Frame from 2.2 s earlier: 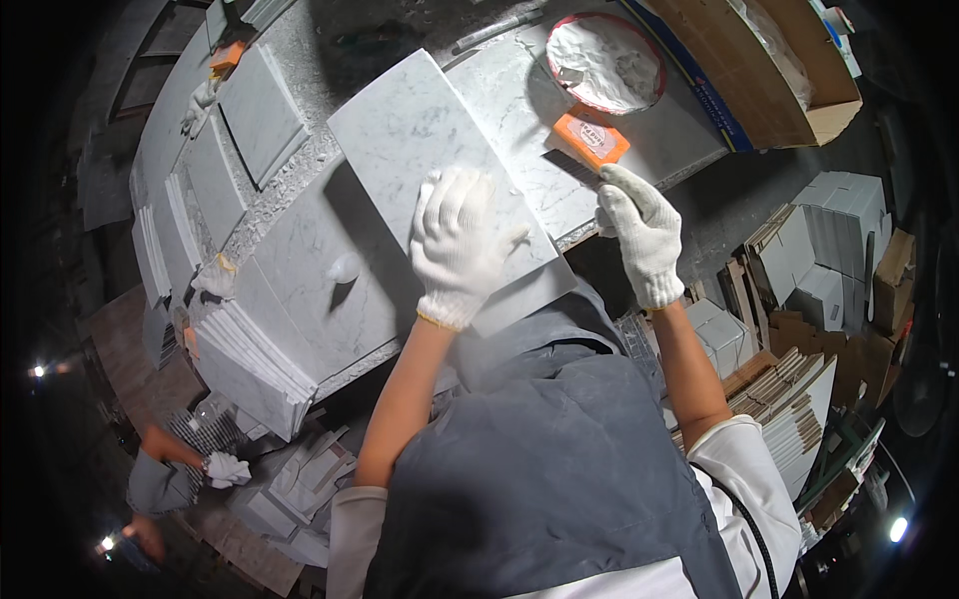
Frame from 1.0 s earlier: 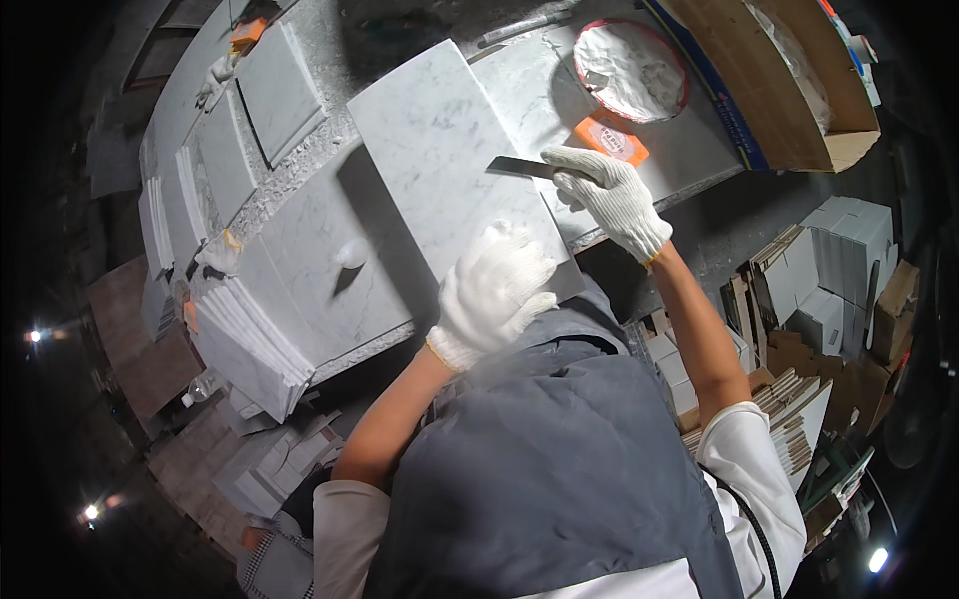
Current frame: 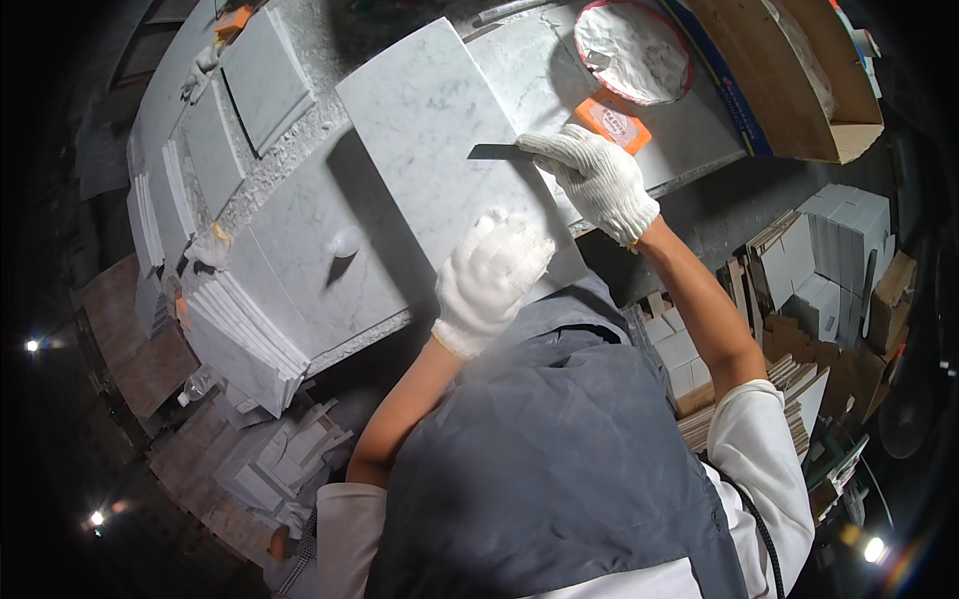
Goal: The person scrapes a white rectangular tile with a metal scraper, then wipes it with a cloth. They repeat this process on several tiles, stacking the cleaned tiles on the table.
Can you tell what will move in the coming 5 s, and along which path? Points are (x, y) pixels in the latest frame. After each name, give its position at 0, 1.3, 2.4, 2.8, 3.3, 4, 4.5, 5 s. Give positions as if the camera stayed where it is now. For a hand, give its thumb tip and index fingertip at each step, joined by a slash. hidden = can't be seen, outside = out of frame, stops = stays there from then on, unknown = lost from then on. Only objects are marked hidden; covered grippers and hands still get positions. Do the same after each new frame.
metal scraper: (506, 153) (503, 158) (514, 176) (554, 216) (506, 249) (512, 240) (567, 153) (583, 143)
left hand: (527, 263)/(546, 243) (532, 264)/(544, 241) (535, 268)/(542, 242) (509, 265)/(506, 246) (539, 252)/(535, 257) (536, 250)/(541, 267) (541, 282)/(536, 292) (557, 230)/(556, 247)
right hand: (542, 162)/(527, 143) (545, 165)/(521, 150) (544, 169)/(524, 155) (586, 206)/(568, 188) (557, 275)/(542, 230) (561, 260)/(548, 230) (605, 186)/(596, 157) (623, 171)/(616, 142)

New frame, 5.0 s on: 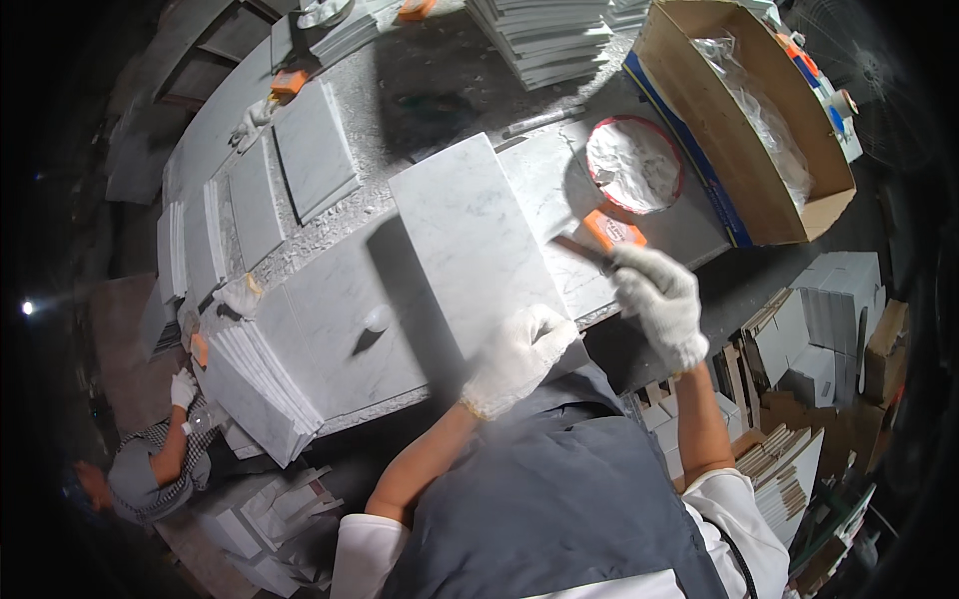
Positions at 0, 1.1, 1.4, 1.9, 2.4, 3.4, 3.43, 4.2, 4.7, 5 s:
metal scraper: (589, 252) (666, 193) stops
white paint marker: (541, 120) (553, 111) (551, 121) (565, 87) (602, 303) (710, 322) (702, 325) (596, 311) stops
left hand: (566, 323)/(563, 337) (508, 131)/(506, 134) (515, 132)/(513, 134) (531, 120)/(509, 118) (553, 340)/(528, 277) (531, 341)/(529, 324) (533, 329)/(531, 310) (539, 340)/(532, 313) stops
right hand: (620, 274)/(616, 249) (704, 231)/(719, 210) (629, 268)/(639, 233) (592, 252)/(616, 200) (586, 292)/(559, 283) (689, 302)/(672, 297) (672, 305)/(661, 295) (563, 293)/(575, 279) (557, 302)/(562, 282) (553, 309)/(564, 281)

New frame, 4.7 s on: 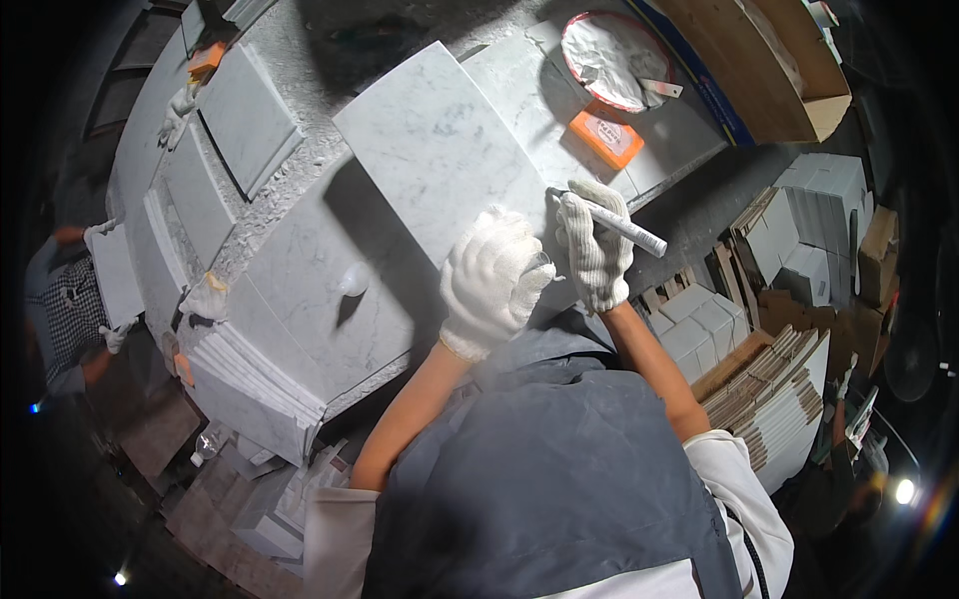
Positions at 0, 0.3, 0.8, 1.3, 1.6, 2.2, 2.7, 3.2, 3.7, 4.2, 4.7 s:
white paint marker: (608, 220) (609, 221) (608, 217) (642, 229) (671, 241) (655, 277) (640, 265) (661, 195) (679, 159) (576, 84) (522, 102)
left hand: (548, 270)/(534, 243) (548, 269)/(535, 242) (546, 268)/(532, 241) (547, 263)/(536, 223) (578, 260)/(565, 231) (571, 296)/(560, 264) (570, 297)/(565, 262) (491, 201)/(457, 149) (539, 229)/(527, 185) (614, 310)/(604, 266) (507, 295)/(491, 268)
right hand: (555, 220)/(559, 197) (552, 229)/(561, 195) (553, 222)/(561, 191) (609, 205)/(610, 190) (640, 214)/(643, 199) (622, 271)/(601, 259) (606, 255)/(584, 255) (631, 187)/(618, 173) (676, 138)/(636, 133) (543, 113)/(564, 98) (540, 164)/(534, 121)

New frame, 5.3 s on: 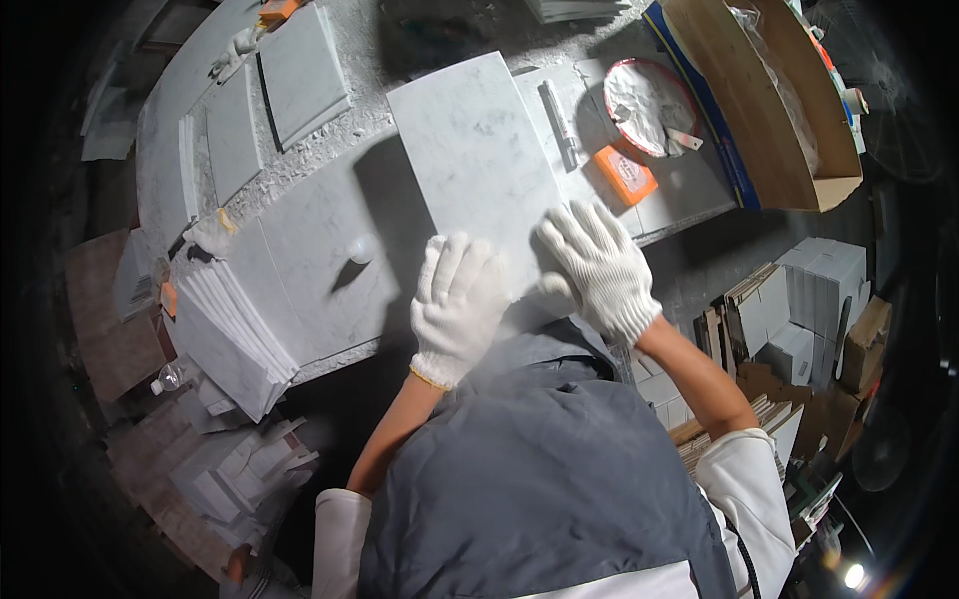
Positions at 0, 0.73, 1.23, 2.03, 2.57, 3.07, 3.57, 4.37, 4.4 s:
left hand: (493, 287)/(499, 260) (514, 179)/(494, 118) (568, 391)/(552, 388) (468, 375)/(488, 352) (476, 380)/(486, 364) (498, 368)/(498, 357) (527, 326)/(520, 301) (512, 321)/(514, 300) (508, 321)/(510, 301)
right hand: (542, 282)/(544, 225) (630, 300)/(641, 262) (576, 291)/(590, 241) (466, 290)/(465, 229) (444, 139)/(455, 85) (524, 331)/(509, 296) (626, 152)/(642, 126) (439, 206)/(434, 162) (447, 224)/(441, 181)

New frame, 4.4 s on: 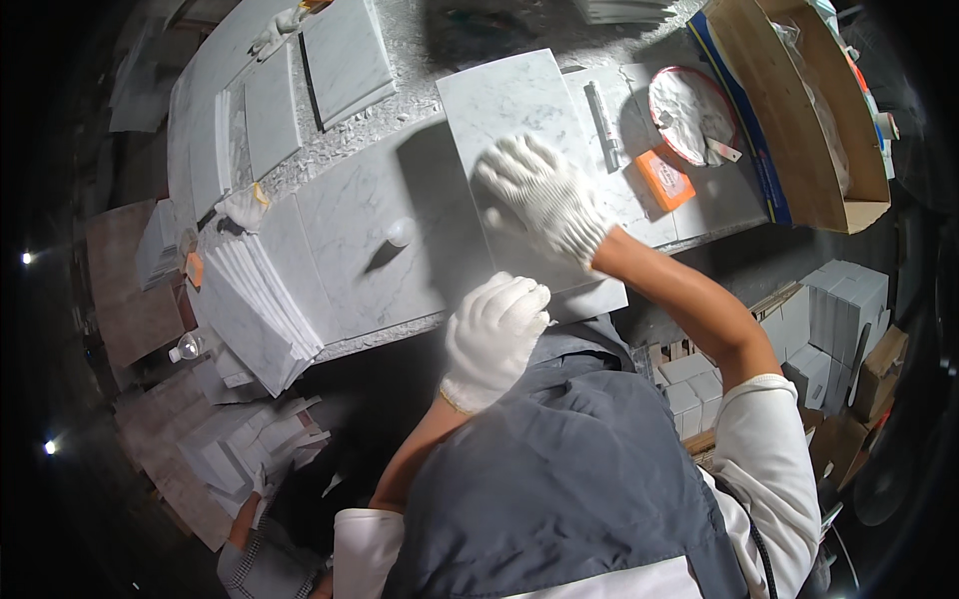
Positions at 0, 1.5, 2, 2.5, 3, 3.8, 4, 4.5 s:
white paint marker: (604, 126) (604, 126) (604, 126) (666, 154) (598, 232) (653, 170) (609, 166) (554, 146)
left hand: (542, 315)/(547, 295) (543, 265)/(540, 225) (517, 165)/(498, 125) (572, 283)/(551, 246) (552, 272)/(532, 250) (516, 283)/(516, 299) (556, 272)/(539, 250) (563, 274)/(550, 242)
right hand: (488, 214)/(485, 171) (610, 157)/(626, 126) (606, 150)/(619, 120) (618, 164)/(613, 155) (556, 242)/(547, 238) (630, 162)/(616, 175) (566, 164)/(563, 145) (502, 164)/(514, 131)

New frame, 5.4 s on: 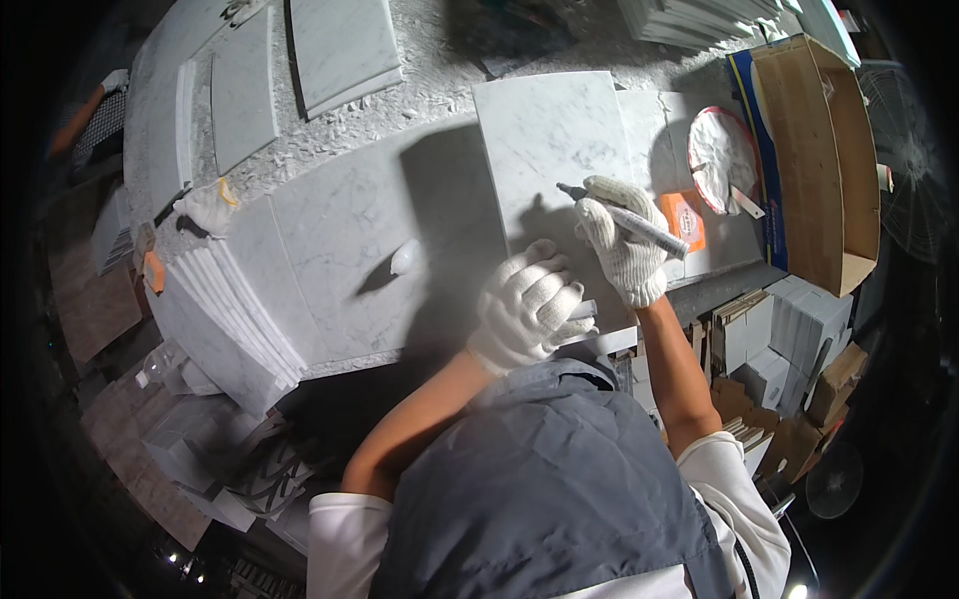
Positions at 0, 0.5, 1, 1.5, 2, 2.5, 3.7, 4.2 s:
white paint marker: (623, 219) (610, 218) (655, 229) (653, 311) (701, 318) (684, 341) (677, 264) (596, 290)
left hand: (589, 318)/(579, 287) (593, 319)/(578, 284) (590, 298)/(574, 259) (558, 57)/(529, 55) (584, 258)/(584, 233) (601, 341)/(594, 310) (507, 290)/(483, 272) (519, 254)/(448, 239)
right hand: (563, 217)/(580, 180) (557, 216)/(575, 181) (613, 218)/(632, 190) (626, 292)/(642, 261) (695, 296)/(694, 272) (671, 329)/(648, 310) (657, 293)/(658, 266) (604, 309)/(618, 275)

